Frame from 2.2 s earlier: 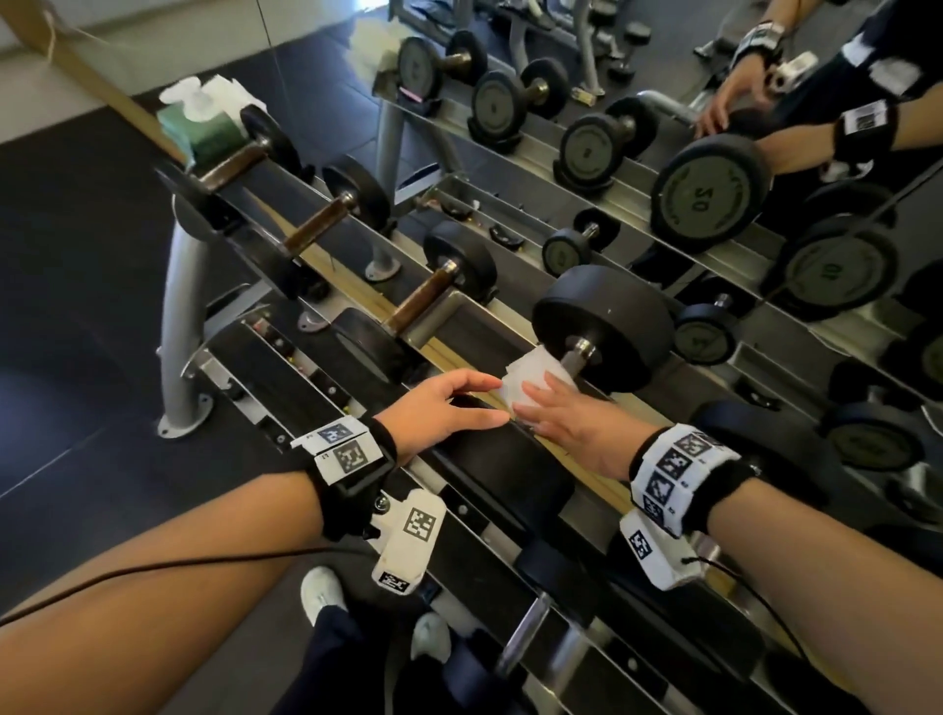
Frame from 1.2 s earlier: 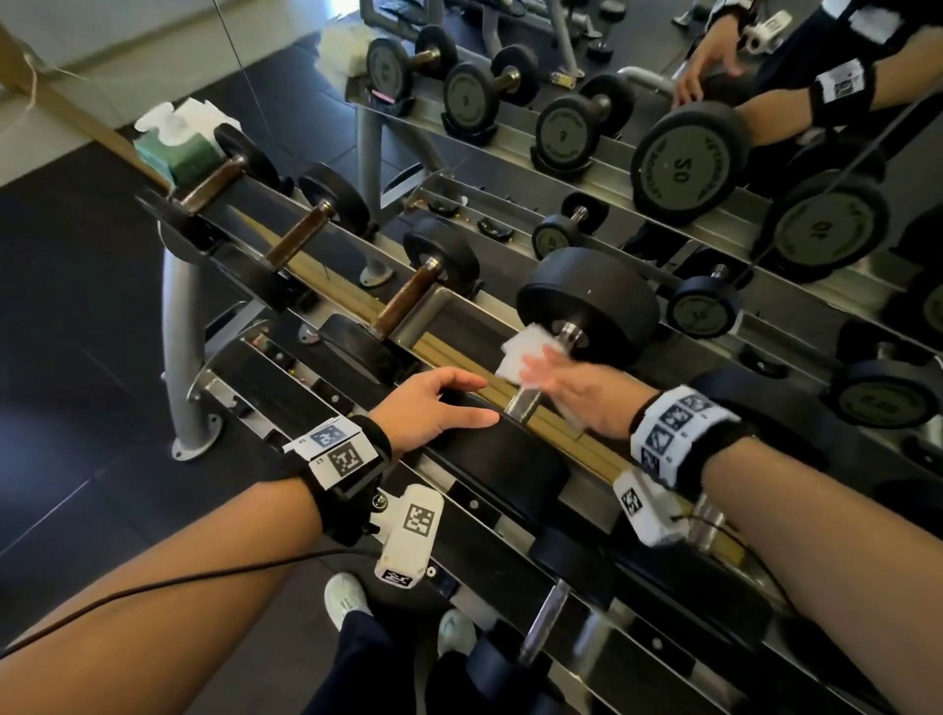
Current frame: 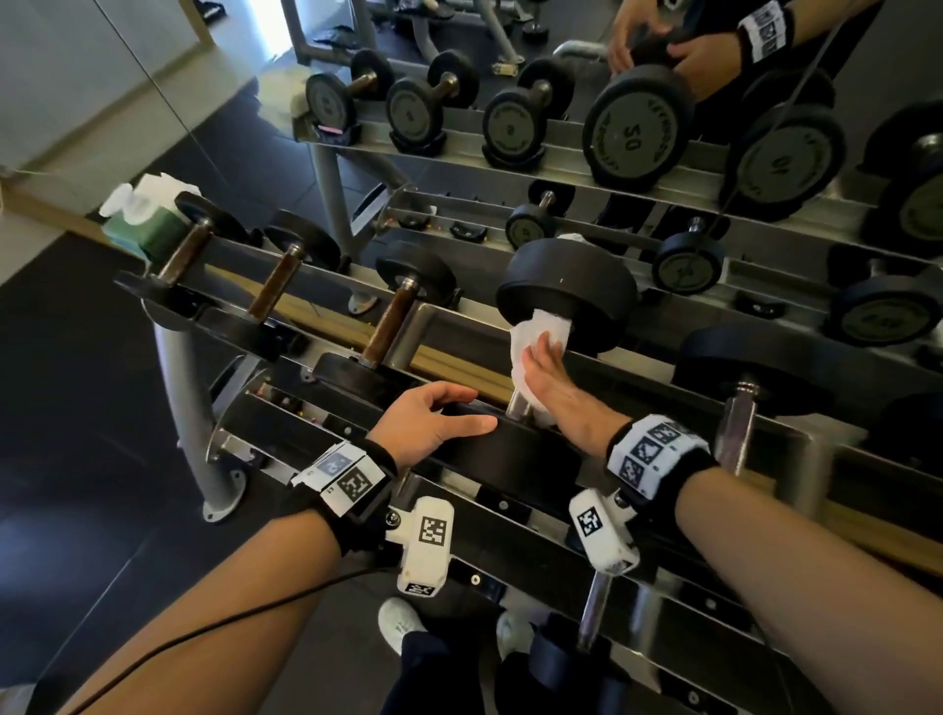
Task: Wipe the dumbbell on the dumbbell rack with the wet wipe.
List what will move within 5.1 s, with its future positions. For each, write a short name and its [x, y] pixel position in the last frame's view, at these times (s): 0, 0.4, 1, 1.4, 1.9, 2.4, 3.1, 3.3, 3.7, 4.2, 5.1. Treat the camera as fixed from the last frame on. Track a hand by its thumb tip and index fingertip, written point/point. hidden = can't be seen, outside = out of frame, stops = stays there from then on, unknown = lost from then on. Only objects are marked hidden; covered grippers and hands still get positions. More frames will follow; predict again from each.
white wet wipe with pink stain: [533, 351] [537, 373] [539, 364] [551, 375] [542, 377] [548, 387] [545, 409] [552, 380] [504, 387] [513, 382] [604, 377]
right hand: [514, 394]/[527, 355] [522, 397]/[541, 347] [515, 393]/[559, 331] [544, 396]/[556, 343] [527, 389]/[546, 345] [557, 380]/[547, 349] [556, 424]/[532, 395] [565, 385]/[536, 352] [549, 401]/[501, 384] [561, 397]/[509, 392] [607, 393]/[591, 381]

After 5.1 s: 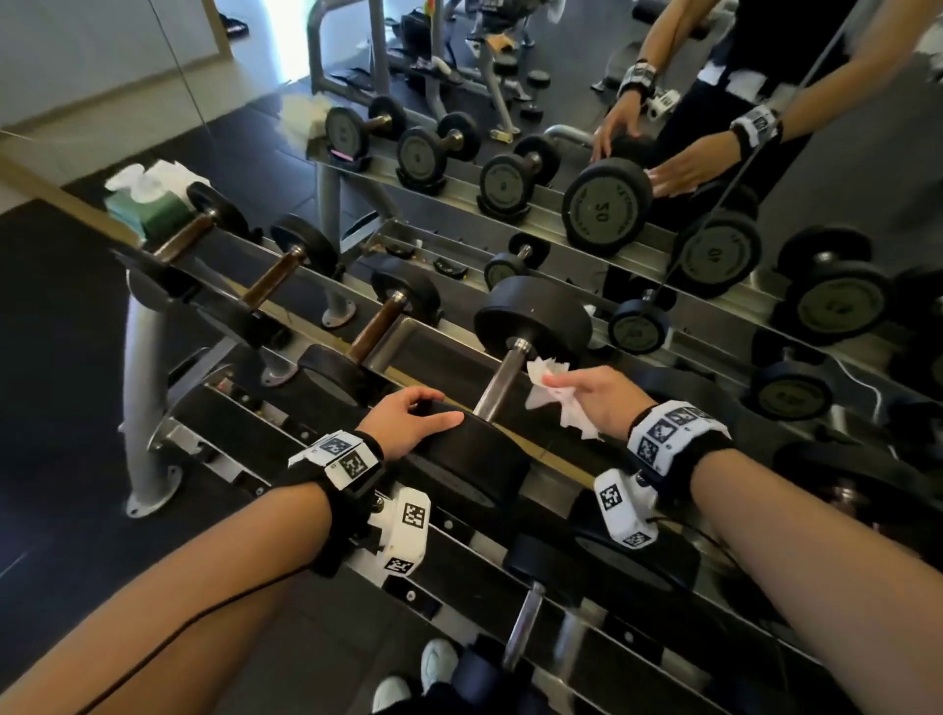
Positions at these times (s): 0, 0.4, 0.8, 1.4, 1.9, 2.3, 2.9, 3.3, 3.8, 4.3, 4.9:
white wet wipe with pink stain: [558, 394] [632, 437] [686, 462] [653, 449] [650, 440] [640, 471] [648, 457] [646, 462] [657, 442] [665, 443] [669, 464]
left hand: [459, 415]/[447, 398] [481, 411]/[484, 383] [601, 482]/[610, 451] [645, 516]/[604, 486] [642, 514]/[619, 498] [637, 513]/[608, 494] [632, 513]/[597, 489] [633, 513]/[584, 482] [640, 515]/[593, 486] [633, 517]/[606, 504] [657, 522]/[610, 500]
right hand: [559, 406]/[547, 396] [629, 435]/[624, 411] [687, 467]/[672, 441] [670, 490]/[642, 450] [684, 486]/[644, 440] [697, 503]/[626, 468] [699, 495]/[635, 451] [702, 500]/[630, 455] [705, 496]/[647, 434] [708, 493]/[657, 434] [659, 479]/[667, 441]

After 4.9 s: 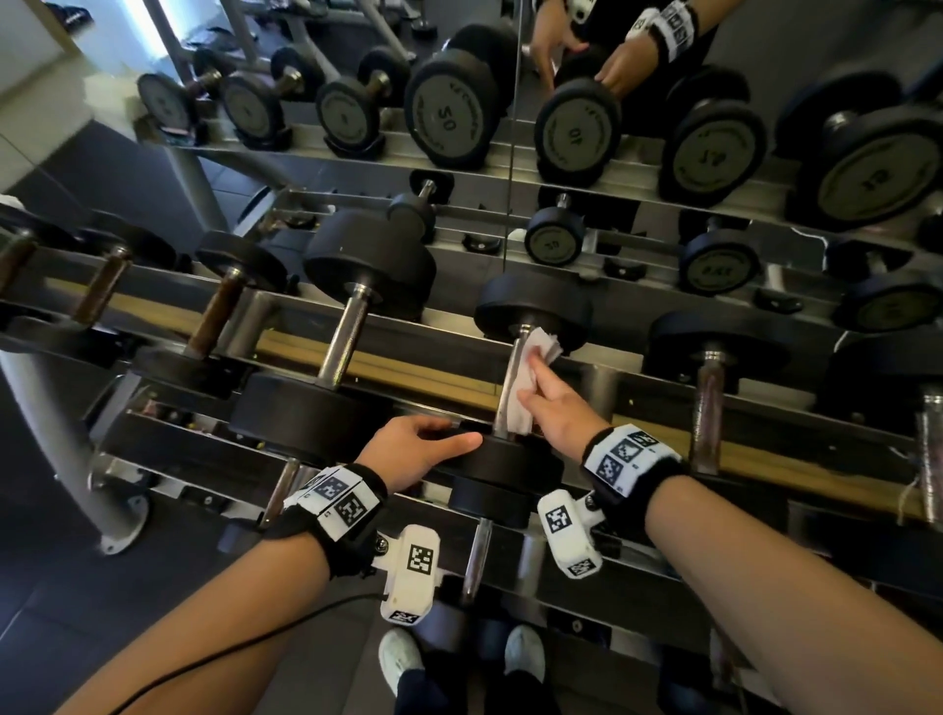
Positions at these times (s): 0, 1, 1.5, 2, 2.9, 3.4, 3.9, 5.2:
white wet wipe with pink stain: [529, 374] [525, 412] [521, 389] [499, 370] [494, 338] [482, 358] [480, 371] [487, 355]
left hand: [480, 441]/[464, 428] [485, 443]/[465, 431] [490, 407]/[486, 348] [474, 364]/[471, 328] [479, 378]/[478, 310] [464, 360]/[455, 353] [464, 358]/[463, 351] [485, 341]/[488, 331]
right hand: [517, 392]/[527, 351] [531, 429]/[507, 420] [529, 372]/[527, 362] [504, 341]/[505, 343] [556, 325]/[518, 300] [505, 350]/[509, 340] [494, 329]/[524, 296] [526, 439]/[517, 429]

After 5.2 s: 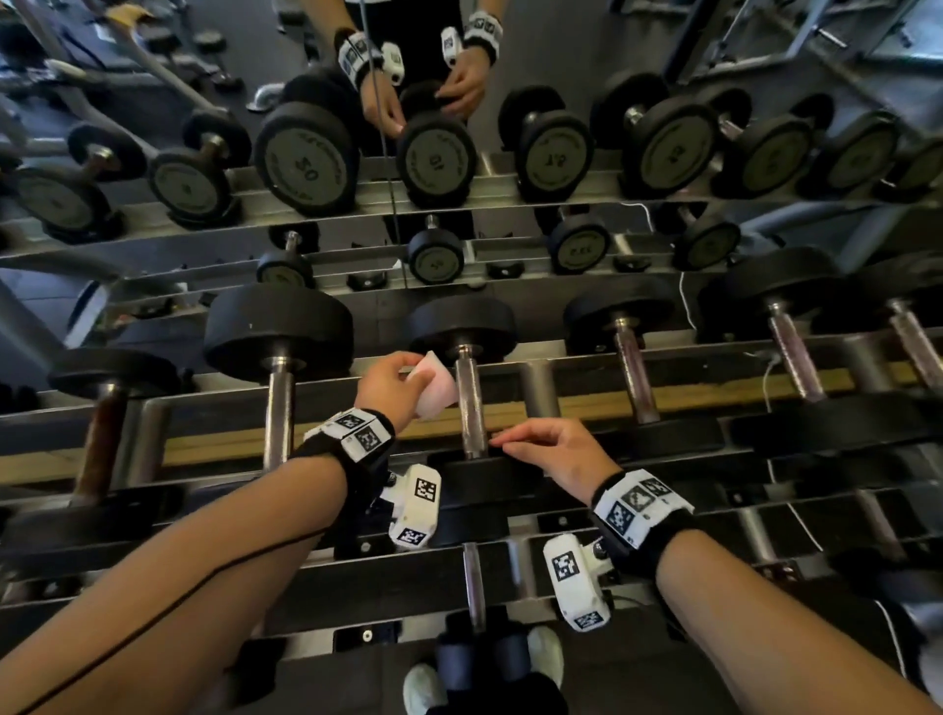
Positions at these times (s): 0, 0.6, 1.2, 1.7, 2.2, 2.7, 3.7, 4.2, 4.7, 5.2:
white wet wipe with pink stain: [433, 385] [451, 427] [450, 430] [454, 437] [462, 394] [437, 389] [293, 523] outside [193, 689] [195, 619]
left hand: [428, 372]/[426, 362] [465, 420]/[478, 418] [462, 428]/[477, 420] [462, 442]/[483, 435] [451, 408]/[483, 400] [435, 380]/[444, 367] [255, 526]/[264, 507] outside outside/[120, 707] [207, 686]/[176, 663]
right hand: [503, 449]/[493, 443] [508, 459]/[496, 450] [512, 461]/[498, 450] [511, 458]/[499, 455] [509, 458]/[498, 454] [512, 457]/[499, 453] [401, 479]/[387, 458] outside [199, 683]/[192, 666] [195, 621]/[186, 617]

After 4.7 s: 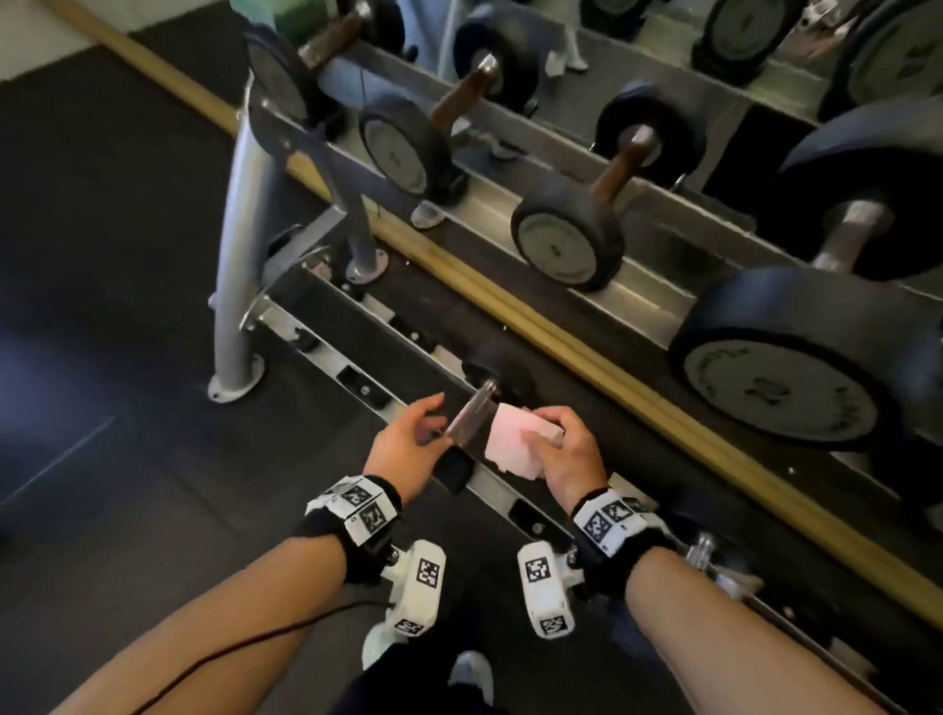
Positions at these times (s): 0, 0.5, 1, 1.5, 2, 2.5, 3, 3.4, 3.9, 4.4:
white wet wipe with pink stain: [517, 439] [465, 389] [461, 410] [460, 415] [456, 427] [463, 420] [499, 420] [483, 422] [493, 421] [480, 432]
left hand: [451, 444]/[443, 402] [439, 445]/[421, 409] [432, 442]/[425, 412] stops
right hand: [524, 439]/[528, 421] [466, 390]/[459, 382] [472, 419]/[447, 413] [469, 425]/[447, 418] [467, 440]/[439, 437] [471, 432]/[451, 424] [510, 413]/[504, 406] [483, 416]/[481, 406] [497, 407]/[492, 418] [482, 420]/[479, 412]

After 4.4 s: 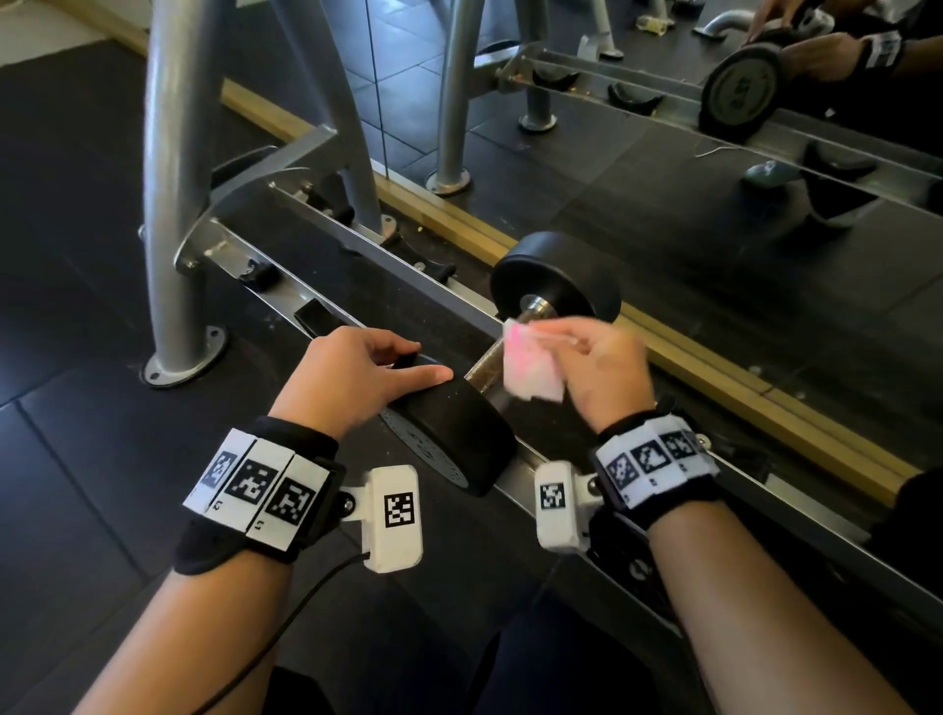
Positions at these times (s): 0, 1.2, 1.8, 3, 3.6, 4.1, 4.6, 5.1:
white wet wipe with pink stain: [530, 361] [489, 383] [516, 407] [532, 362] [524, 372] [521, 376] [523, 374] [518, 383]
right hand: [534, 334]/[527, 326] [487, 388]/[472, 384] [524, 379]/[517, 378] [532, 360]/[539, 320] [534, 367]/[535, 329] [536, 376]/[532, 342] stops

